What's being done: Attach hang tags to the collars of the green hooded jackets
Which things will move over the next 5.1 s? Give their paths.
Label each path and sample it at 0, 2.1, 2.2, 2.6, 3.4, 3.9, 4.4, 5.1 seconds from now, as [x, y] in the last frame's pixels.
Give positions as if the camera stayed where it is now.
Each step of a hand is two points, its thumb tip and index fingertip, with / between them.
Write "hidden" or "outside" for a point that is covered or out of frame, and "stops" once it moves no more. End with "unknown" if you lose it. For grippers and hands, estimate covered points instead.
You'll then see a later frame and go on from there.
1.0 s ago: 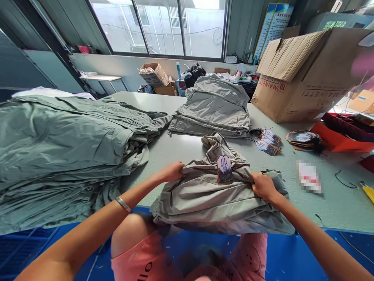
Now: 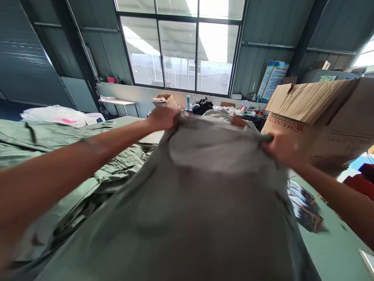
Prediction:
green hooded jacket: [213, 191] [227, 141] stops
green hooded jacket: [64, 140] outside outside outside outside [241, 279] [238, 280] outside
left hand: [175, 118]/[179, 115] [80, 244]/[73, 256] [84, 242]/[82, 249] outside [226, 259]/[226, 252] [230, 203]/[235, 201] [233, 209]/[232, 208] [235, 216]/[235, 208]
right hand: [265, 142]/[265, 138] [150, 179]/[140, 182] [159, 174]/[157, 172] [234, 172]/[239, 166] [283, 249]/[282, 236] [242, 207]/[240, 197] [240, 205]/[241, 203] [250, 224]/[243, 225]

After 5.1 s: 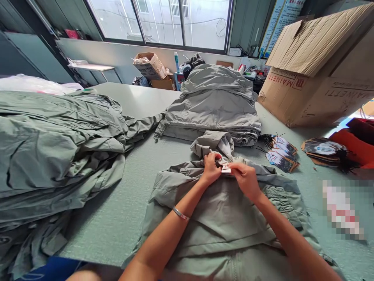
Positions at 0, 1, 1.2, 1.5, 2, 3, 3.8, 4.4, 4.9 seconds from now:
printed hang tag with black string: hidden hidden hidden hidden [276, 162] [276, 168] [281, 169] [241, 198] [241, 201]
left hand: [221, 166]/[221, 160] [230, 166]/[231, 168] [225, 158]/[229, 157] [237, 159]/[243, 156] [269, 178]/[272, 171] [265, 183]/[269, 175] [259, 174]/[264, 165] [242, 193]/[241, 191] [241, 197]/[241, 195]
right hand: [231, 168]/[226, 169] [236, 181]/[233, 182] [243, 175]/[239, 175] [271, 164]/[271, 158] [275, 166]/[274, 170] [270, 168]/[277, 162] [284, 155]/[288, 158] [240, 183]/[242, 174] [243, 176]/[245, 176]

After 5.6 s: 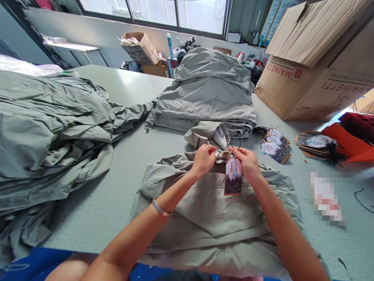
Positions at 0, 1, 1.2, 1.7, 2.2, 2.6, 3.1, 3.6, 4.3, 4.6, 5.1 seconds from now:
printed hang tag with black string: [233, 176] [228, 189] [227, 190] [227, 190] [225, 185] [223, 175] stops
left hand: [212, 154]/[217, 153] [218, 159]/[219, 160] [218, 160]/[219, 160] [223, 155]/[223, 159] [222, 152]/[223, 155] [222, 145]/[223, 148] [219, 147]/[220, 149] [220, 150]/[222, 150] [220, 149]/[221, 153] [224, 153]/[226, 156] [228, 155]/[229, 158]
right hand: [232, 150]/[232, 151] [230, 166]/[235, 169] [229, 164]/[232, 167] [224, 162]/[225, 166] [229, 159]/[225, 164] [224, 150]/[221, 149] [220, 154]/[218, 154] [219, 155]/[218, 154] [222, 154]/[220, 151] [221, 151]/[219, 149] [224, 151]/[224, 154]

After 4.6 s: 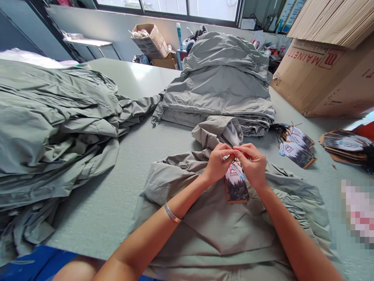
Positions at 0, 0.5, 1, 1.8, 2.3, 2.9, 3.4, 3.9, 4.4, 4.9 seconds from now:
printed hang tag with black string: [236, 183] [236, 181] [238, 184] [214, 180] [215, 179] [213, 179] [213, 177] [214, 177] [218, 176] [220, 176]
left hand: [238, 153]/[240, 157] [244, 157]/[244, 159] [242, 159]/[242, 161] [233, 159]/[232, 161] [231, 158]/[231, 161] [227, 157]/[228, 161] [227, 156]/[228, 160] [227, 156]/[227, 162] [232, 157]/[232, 160] [232, 157]/[233, 161]
right hand: [235, 151]/[232, 149] [239, 152]/[238, 155] [252, 142]/[254, 146] [247, 148]/[250, 153] [249, 147]/[252, 152] [247, 154]/[247, 156] [246, 155]/[246, 156] [241, 154]/[240, 156] [240, 169]/[239, 172] [237, 173]/[237, 176]

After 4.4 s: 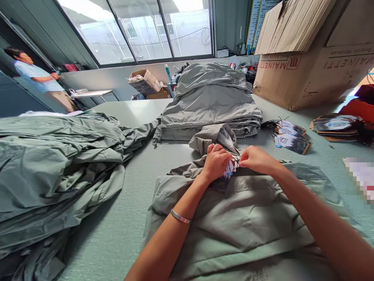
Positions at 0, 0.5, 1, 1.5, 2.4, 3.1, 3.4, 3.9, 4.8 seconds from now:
printed hang tag with black string: [223, 178] [224, 177] [223, 177] [223, 177] [224, 177] [226, 182] [226, 182] [230, 187] [230, 194]
left hand: [231, 157]/[232, 160] [232, 157]/[233, 160] [230, 156]/[233, 159] [231, 155]/[233, 159] [231, 155]/[233, 156] [233, 158]/[236, 159] [234, 157]/[237, 160] [242, 167]/[240, 174] [239, 169]/[242, 174]
right hand: [241, 165]/[242, 169] [239, 169]/[240, 172] [238, 170]/[238, 172] [240, 166]/[241, 170] [243, 153]/[244, 155] [234, 154]/[232, 153] [233, 157]/[230, 156] [244, 167]/[236, 167] [242, 172]/[235, 172]

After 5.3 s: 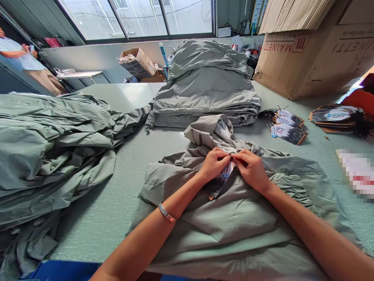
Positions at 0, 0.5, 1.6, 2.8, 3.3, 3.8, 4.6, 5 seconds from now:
right hand: [234, 159]/[229, 159] [235, 157]/[238, 155] [235, 157]/[234, 161] [236, 155]/[241, 154] [236, 156]/[246, 156] stops

